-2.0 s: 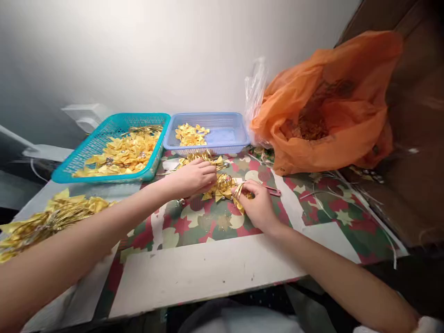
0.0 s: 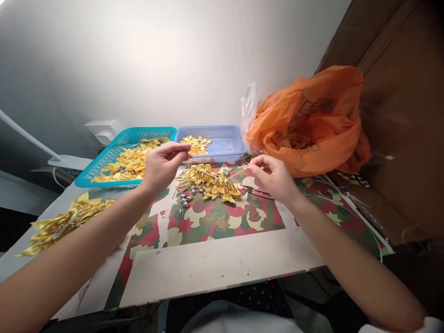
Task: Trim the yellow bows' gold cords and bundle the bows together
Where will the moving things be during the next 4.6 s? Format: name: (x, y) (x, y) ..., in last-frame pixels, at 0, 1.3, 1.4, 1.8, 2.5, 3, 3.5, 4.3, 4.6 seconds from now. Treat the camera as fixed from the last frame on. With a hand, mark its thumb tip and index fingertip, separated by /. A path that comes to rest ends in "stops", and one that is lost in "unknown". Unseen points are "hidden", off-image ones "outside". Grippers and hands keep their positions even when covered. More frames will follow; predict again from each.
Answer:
bundle of yellow bows on a white string: (212, 182) (214, 173) (215, 174) (207, 174) (217, 173) (220, 193) (224, 200) (208, 208) (212, 197)
left hand: (188, 152)/(191, 149) (155, 148)/(153, 145) (154, 148)/(151, 145) (157, 142)/(154, 138) (164, 147)/(162, 143) (168, 155)/(166, 150) (181, 165)/(185, 160) (196, 171)/(199, 166) (224, 156)/(225, 148)
right hand: (250, 166)/(250, 170) (278, 135)/(281, 143) (278, 135)/(281, 144) (272, 132)/(275, 141) (272, 137)/(274, 146) (270, 144)/(273, 152) (278, 126)/(281, 135) (291, 122)/(292, 132) (241, 133)/(242, 140)

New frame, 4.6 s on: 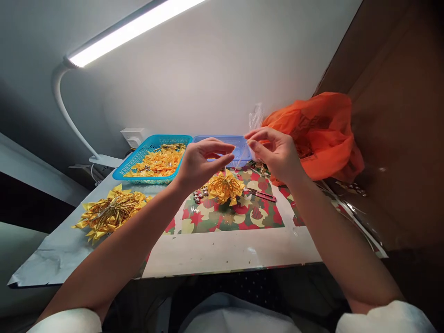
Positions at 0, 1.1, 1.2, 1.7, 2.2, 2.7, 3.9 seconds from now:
bundle of yellow bows on a white string: (225, 187) (248, 187) (251, 191) (249, 206) (248, 203) (236, 198) (234, 148)
left hand: (235, 157)/(236, 151) (236, 187)/(234, 183) (240, 193)/(239, 191) (236, 192)/(234, 200) (243, 213)/(237, 213) (227, 196)/(227, 197) (212, 193)/(215, 195)
right hand: (249, 140)/(249, 146) (243, 153)/(246, 163) (246, 155)/(249, 166) (252, 164)/(254, 174) (244, 175)/(247, 184) (245, 174)/(249, 185) (234, 126)/(234, 134)

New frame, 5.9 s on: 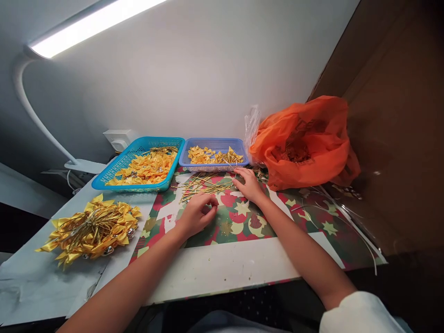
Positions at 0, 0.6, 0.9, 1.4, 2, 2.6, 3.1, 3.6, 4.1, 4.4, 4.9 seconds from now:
bundle of yellow bows on a white string: (228, 157) (227, 157) (228, 151) (212, 188) (212, 186) (204, 181) (200, 185) stops
left hand: (214, 205)/(217, 208) (209, 199)/(212, 202) (205, 197)/(207, 199) (197, 186)/(196, 178) (215, 158)/(212, 165) (204, 145)/(197, 154) (210, 163)/(204, 165) (204, 165)/(200, 167) (206, 168)/(202, 169) (209, 169)/(201, 166) (204, 171)/(197, 168)
right hand: (233, 180)/(230, 172) (237, 141)/(231, 146) (241, 115)/(232, 120) (221, 145)/(211, 155) (224, 150)/(216, 155) (248, 182)/(245, 176) (251, 185)/(246, 183) (250, 187)/(246, 186) (247, 188)/(245, 187) (218, 164)/(214, 167) (197, 176)/(202, 171)

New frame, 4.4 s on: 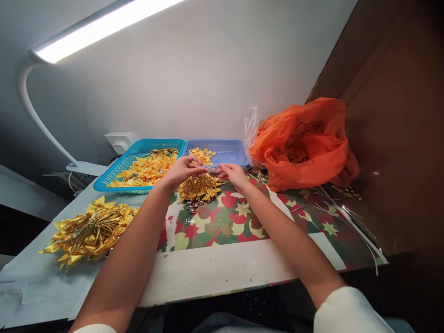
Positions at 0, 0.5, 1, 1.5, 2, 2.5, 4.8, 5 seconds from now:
left hand: (210, 171)/(202, 168) (205, 172)/(198, 169) (207, 171)/(203, 172) (208, 168)/(203, 170) (184, 182)/(183, 177) (187, 179)/(187, 177) (180, 153)/(176, 156) (181, 153)/(177, 157)
right hand: (219, 165)/(215, 169) (198, 178)/(203, 173) (198, 170)/(202, 168) (202, 166)/(206, 165) (225, 173)/(223, 170) (219, 176)/(218, 174) unknown

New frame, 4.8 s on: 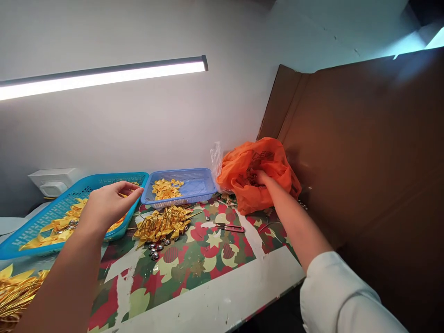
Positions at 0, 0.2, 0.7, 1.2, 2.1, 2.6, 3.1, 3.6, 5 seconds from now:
handful of loose yellow bows: hidden (258, 171) (265, 156) (270, 159) (227, 252) (223, 242) (222, 231) stops
single yellow bow with gold cord: hidden hidden hidden hidden hidden (215, 275) (213, 249) stops
left hand: (144, 190)/(137, 194) (144, 191)/(139, 195) (152, 193)/(146, 194) (154, 193)/(149, 196) (210, 252)/(212, 244) (216, 286)/(216, 279) (213, 254)/(210, 259) (211, 252)/(209, 256) (216, 257)/(210, 257)

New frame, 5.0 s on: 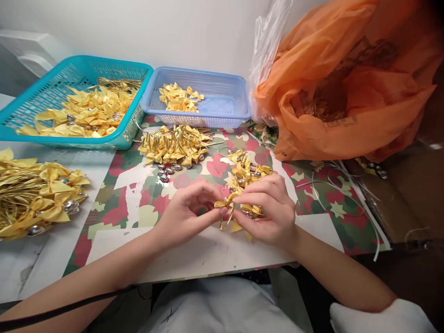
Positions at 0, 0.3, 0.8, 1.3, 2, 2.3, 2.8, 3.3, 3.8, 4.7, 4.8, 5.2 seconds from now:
pink thread snips: (268, 172) (268, 172) (268, 172) (268, 172) (268, 172) (268, 172) (268, 172) (268, 172) (268, 172) (267, 168) (268, 169) (271, 156)
left hand: (230, 210)/(222, 206) (230, 207)/(219, 206) (229, 207)/(218, 206) (228, 204)/(219, 198) (225, 201)/(224, 196) (226, 201)/(223, 198) (229, 210)/(219, 210) (232, 210)/(220, 208) (227, 207)/(224, 202) (229, 212)/(231, 204) (230, 212)/(231, 203) (225, 204)/(228, 190)
right hand: (234, 204)/(233, 208) (234, 207)/(228, 213) (235, 197)/(237, 203) (240, 194)/(239, 200) (240, 193)/(239, 201) (240, 196)/(238, 198) (232, 198)/(243, 206) (230, 198)/(243, 213) (266, 171)/(269, 180) (276, 179)/(277, 176) (276, 179)/(280, 175) (275, 164)/(287, 179)

